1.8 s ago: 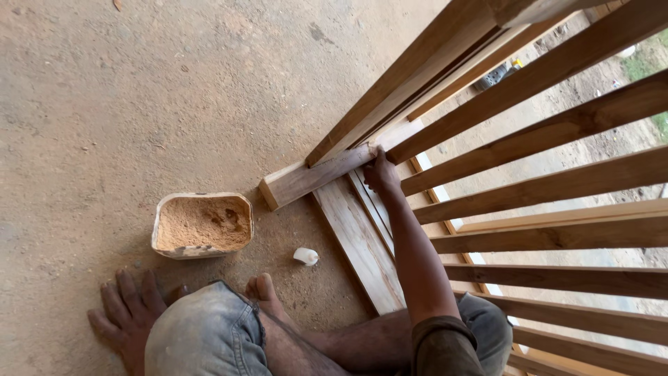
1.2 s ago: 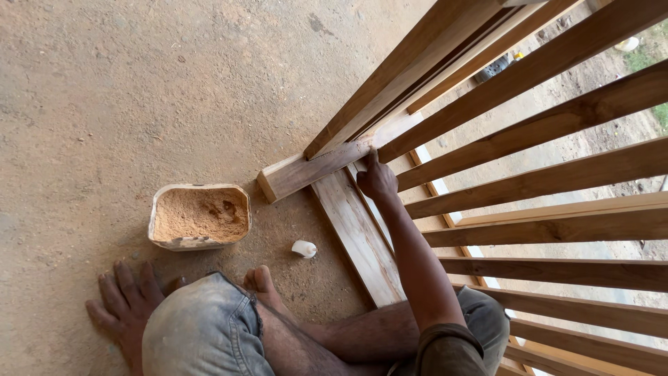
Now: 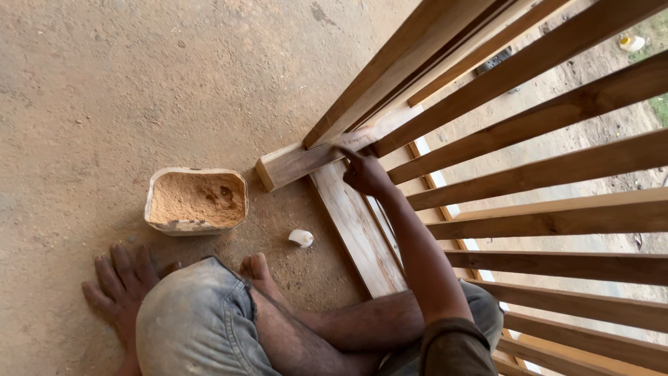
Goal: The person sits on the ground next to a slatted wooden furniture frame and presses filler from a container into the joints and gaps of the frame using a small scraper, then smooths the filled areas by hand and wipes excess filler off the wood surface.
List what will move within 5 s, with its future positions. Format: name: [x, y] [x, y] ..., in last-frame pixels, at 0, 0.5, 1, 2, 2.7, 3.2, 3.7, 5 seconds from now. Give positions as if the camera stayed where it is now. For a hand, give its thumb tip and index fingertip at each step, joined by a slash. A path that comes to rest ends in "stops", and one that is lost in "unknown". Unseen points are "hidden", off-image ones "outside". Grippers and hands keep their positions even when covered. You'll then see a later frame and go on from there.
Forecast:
left hand: [184, 265]/[147, 249] [147, 267]/[107, 251] [150, 254]/[114, 242] [153, 256]/[117, 239] [141, 268]/[108, 243] [138, 266]/[108, 245] [119, 267]/[104, 253] [191, 221]/[188, 221]
right hand: [352, 173]/[346, 143] [336, 157]/[351, 126] [323, 173]/[336, 138] [303, 166]/[304, 171] [292, 168]/[296, 169] [313, 189]/[311, 181] [298, 202]/[295, 207] [322, 298]/[325, 285]

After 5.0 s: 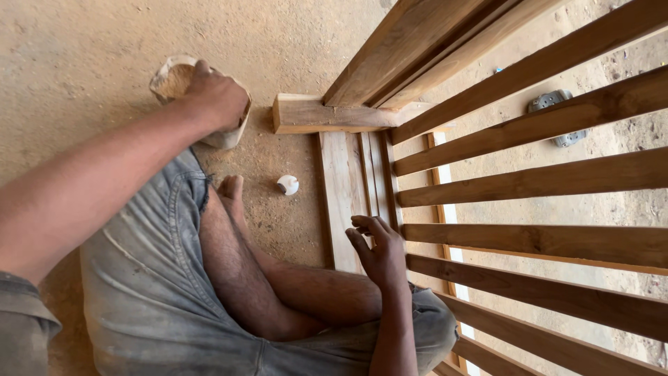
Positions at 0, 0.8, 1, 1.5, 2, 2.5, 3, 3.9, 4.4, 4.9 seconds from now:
left hand: [231, 117]/[228, 117] [318, 117]/[317, 111] [328, 154]/[331, 120] [325, 161]/[333, 124] [334, 166]/[359, 125] [327, 161]/[343, 123] [341, 160]/[351, 120] [320, 144]/[319, 113] [330, 151]/[326, 97] [336, 150]/[327, 90]
right hand: [349, 230]/[355, 219] [326, 236]/[333, 225] [320, 241]/[327, 229] [317, 243]/[326, 229] [315, 244]/[324, 231] [316, 245]/[324, 235] [321, 247]/[328, 237] [325, 248]/[334, 233] stops

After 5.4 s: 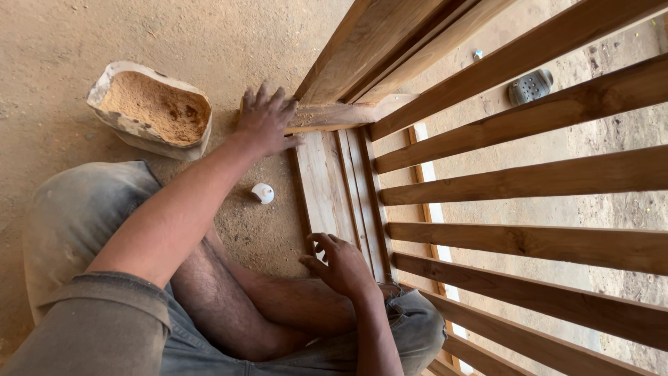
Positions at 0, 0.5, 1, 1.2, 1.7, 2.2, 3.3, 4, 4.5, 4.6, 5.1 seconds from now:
left hand: [307, 145]/[299, 101] [320, 178]/[334, 130] [305, 167]/[317, 122] [294, 166]/[310, 119] [295, 169]/[305, 110] [311, 172]/[319, 118] [302, 157]/[299, 103] [294, 163]/[309, 113] [298, 151]/[293, 94] [298, 153]/[298, 96] [298, 159]/[299, 103]

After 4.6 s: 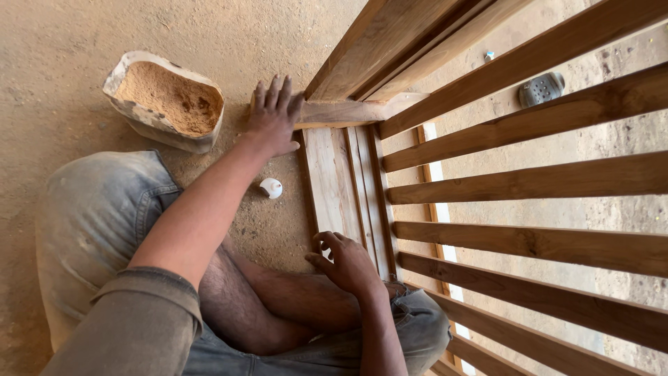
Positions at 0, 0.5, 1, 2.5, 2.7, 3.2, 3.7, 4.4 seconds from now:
left hand: [302, 148]/[304, 90] [302, 154]/[304, 97] [307, 149]/[304, 87] [309, 134]/[307, 86] [309, 134]/[305, 87] [312, 132]/[308, 85] [312, 133]/[313, 88] [318, 129]/[301, 67]

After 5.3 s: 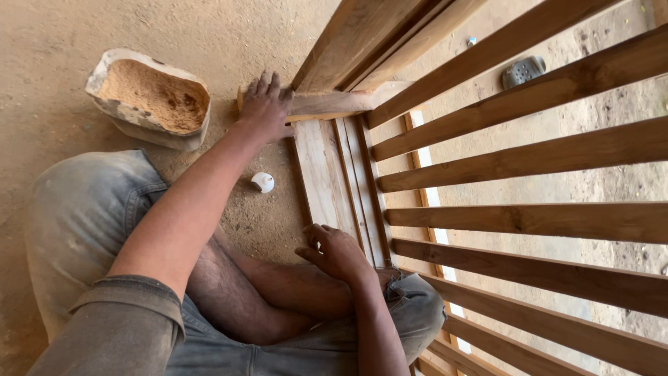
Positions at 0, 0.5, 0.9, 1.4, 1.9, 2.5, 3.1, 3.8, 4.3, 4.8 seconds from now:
left hand: [297, 135]/[291, 86] [199, 76]/[172, 71] [184, 118]/[177, 111] [183, 102]/[168, 102] [278, 79]/[276, 85] [287, 90]/[293, 75] [301, 102]/[289, 78] [303, 110]/[289, 74] [306, 113]/[289, 78] [300, 122]/[292, 79]

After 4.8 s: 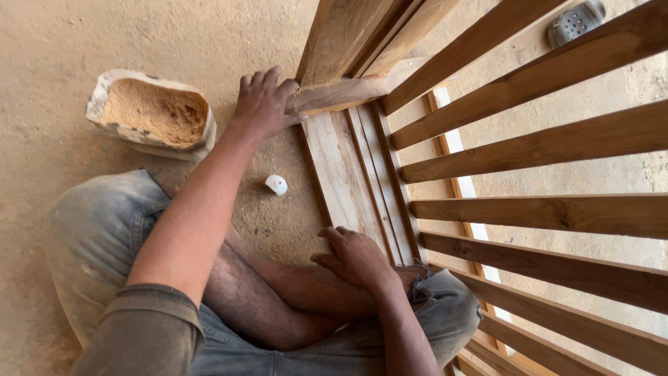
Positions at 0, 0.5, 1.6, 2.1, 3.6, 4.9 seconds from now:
left hand: [306, 122]/[295, 79] [313, 125]/[294, 80] [302, 130]/[298, 77] [324, 134]/[295, 73] [310, 135]/[297, 82] [314, 140]/[309, 88]
right hand: [312, 258]/[321, 233] [313, 259]/[321, 234] [314, 258]/[322, 236] [314, 257]/[321, 234] [317, 258]/[326, 239] [319, 256]/[330, 244]

